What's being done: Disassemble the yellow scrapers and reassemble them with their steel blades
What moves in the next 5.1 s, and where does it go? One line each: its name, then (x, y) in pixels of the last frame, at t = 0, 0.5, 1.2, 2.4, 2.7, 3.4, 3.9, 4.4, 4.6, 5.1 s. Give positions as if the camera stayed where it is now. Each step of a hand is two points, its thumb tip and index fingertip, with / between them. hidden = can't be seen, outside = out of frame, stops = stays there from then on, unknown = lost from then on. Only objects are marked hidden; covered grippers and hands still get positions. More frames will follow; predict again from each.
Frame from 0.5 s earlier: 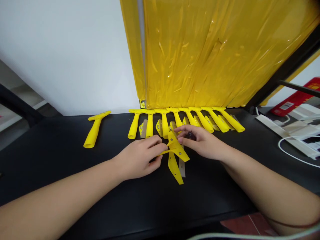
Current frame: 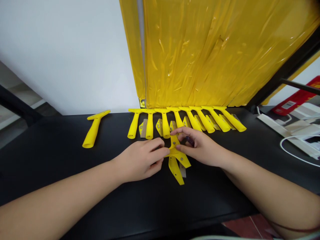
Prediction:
yellow scraper handle: (167, 153) (170, 154) (158, 139) (164, 141) (165, 141) (165, 142) (163, 139) (159, 138) stops
small purple-handled screwdriver: (190, 140) (189, 142) (186, 152) (194, 138) (193, 140) (191, 138) (198, 132) (186, 161) (191, 152) (195, 148)
left hand: (161, 157)/(168, 156) (161, 159)/(169, 157) (156, 144)/(159, 139) (158, 149)/(163, 142) (158, 151)/(165, 146) (158, 151)/(164, 146) (157, 147)/(162, 142) (156, 144)/(158, 139) stops
right hand: (176, 147)/(171, 137) (174, 147)/(173, 149) (173, 163)/(174, 164) (176, 147)/(178, 146) (176, 147)/(178, 148) (177, 151)/(179, 146) (180, 139)/(182, 137) (177, 170)/(174, 167) (178, 157)/(177, 156) (191, 155)/(194, 154)

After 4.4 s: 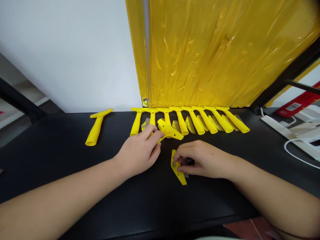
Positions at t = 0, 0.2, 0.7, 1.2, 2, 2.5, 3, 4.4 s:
steel blade: (186, 173) (186, 173) (186, 173) (186, 173) (192, 167) (192, 167) (192, 165) (190, 138)
small purple-handled screwdriver: (189, 161) (194, 152) (197, 148) (197, 152) (201, 154) (201, 154) (200, 153) (206, 154)
right hand: (179, 170)/(177, 167) (181, 157)/(180, 156) (193, 155)/(197, 154) (191, 156)/(180, 155) (197, 157)/(194, 160) (198, 158)/(190, 161) (196, 158)/(193, 160) (185, 145)/(188, 135)

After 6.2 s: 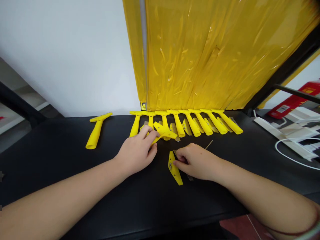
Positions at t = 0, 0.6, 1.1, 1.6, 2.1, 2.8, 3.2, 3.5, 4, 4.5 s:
yellow scraper handle: (158, 138) (158, 138) (155, 142) (188, 147) (200, 128) (200, 130) (200, 131) (199, 132) (197, 132) (176, 150)
yellow clamp plate: (174, 169) (174, 169) (174, 169) (174, 169) (175, 171) (123, 155) (122, 134) (126, 132) stops
steel blade: (186, 172) (184, 175) (185, 174) (185, 174) (183, 172) (128, 154) (126, 132) (130, 130) stops
small purple-handled screwdriver: (205, 149) (206, 147) (208, 144) (205, 151) (202, 156) (206, 158) (207, 159) (207, 160) (208, 156) (209, 157)
left hand: (154, 143)/(157, 137) (154, 144)/(157, 138) (158, 144)/(160, 139) (166, 155)/(174, 152) (175, 178)/(184, 176) (121, 160)/(129, 161) (120, 139)/(126, 137) (124, 136)/(129, 134) (124, 130)/(125, 128) (182, 167)/(179, 152)
right hand: (176, 163)/(187, 165) (175, 164)/(185, 165) (170, 149)/(169, 148) (182, 128)/(182, 135) (197, 112)/(197, 116) (195, 114)/(195, 118) (195, 116)/(193, 119) (194, 117)/(191, 120) (192, 116)/(192, 119) (181, 132)/(180, 138)

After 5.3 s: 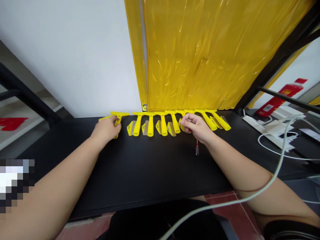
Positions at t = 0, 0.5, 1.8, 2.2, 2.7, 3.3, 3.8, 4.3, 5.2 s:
yellow scraper handle: (118, 122) (122, 123) (125, 121) (125, 121) (124, 123) (124, 127) stops
small purple-handled screwdriver: (197, 147) (196, 147) (197, 146) (197, 146) (197, 146) (197, 146) (196, 147) (194, 147) (189, 148)
yellow scraper with steel blade: (104, 121) (104, 121) (104, 121) (104, 121) (104, 121) (104, 121) (106, 122) (106, 113) (166, 148)
left hand: (121, 125)/(119, 120) (125, 125)/(124, 122) (136, 131)/(138, 125) (137, 133)/(139, 125) (138, 136)/(138, 125) (125, 121)/(125, 116) (108, 127)/(108, 122) (106, 121)/(104, 113) (156, 155)/(166, 154)
right hand: (180, 121)/(183, 123) (182, 121)/(185, 122) (182, 121)/(186, 121) (182, 121)/(185, 122) (182, 121)/(186, 122) (186, 117)/(189, 119) (187, 134)/(190, 135) (190, 150)/(193, 148) (196, 152)/(193, 151)

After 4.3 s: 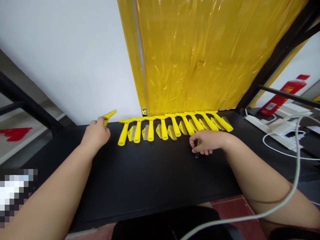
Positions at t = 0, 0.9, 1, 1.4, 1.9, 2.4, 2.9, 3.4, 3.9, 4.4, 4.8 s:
small purple-handled screwdriver: (197, 151) (190, 152) (190, 150) (178, 135) (176, 136) (175, 138) stops
yellow scraper with steel blade: (105, 121) (166, 156) stops
left hand: (107, 127)/(105, 119) (158, 160)/(167, 158) (159, 162)/(168, 160) stops
right hand: (193, 154)/(196, 151) (198, 157)/(194, 155) (194, 151)/(191, 154) (180, 133)/(180, 130) (176, 134)/(175, 129) (172, 140)/(176, 137) (175, 138)/(172, 132) (178, 129)/(176, 129) (179, 126)/(178, 132) stops

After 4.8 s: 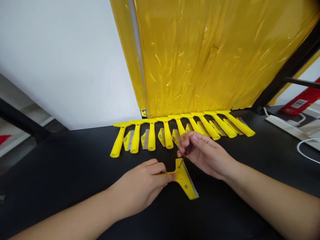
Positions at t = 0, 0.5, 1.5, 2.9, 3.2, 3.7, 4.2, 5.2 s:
small purple-handled screwdriver: (185, 153) (188, 151) (187, 153) (202, 159) (201, 166) (196, 165) (194, 172) (194, 177)
left hand: (166, 182)/(178, 180) (166, 182)/(179, 180) (167, 182)/(179, 180) (167, 182)/(181, 180) (166, 182)/(180, 178) (167, 181)/(180, 180) (167, 181)/(175, 186) (166, 182)/(178, 182)
right hand: (192, 136)/(189, 148) (193, 130)/(187, 142) (194, 134)/(191, 142) (206, 133)/(205, 151) (200, 142)/(203, 157) (194, 152)/(198, 161) (194, 177)/(199, 171) (196, 159)/(197, 180)

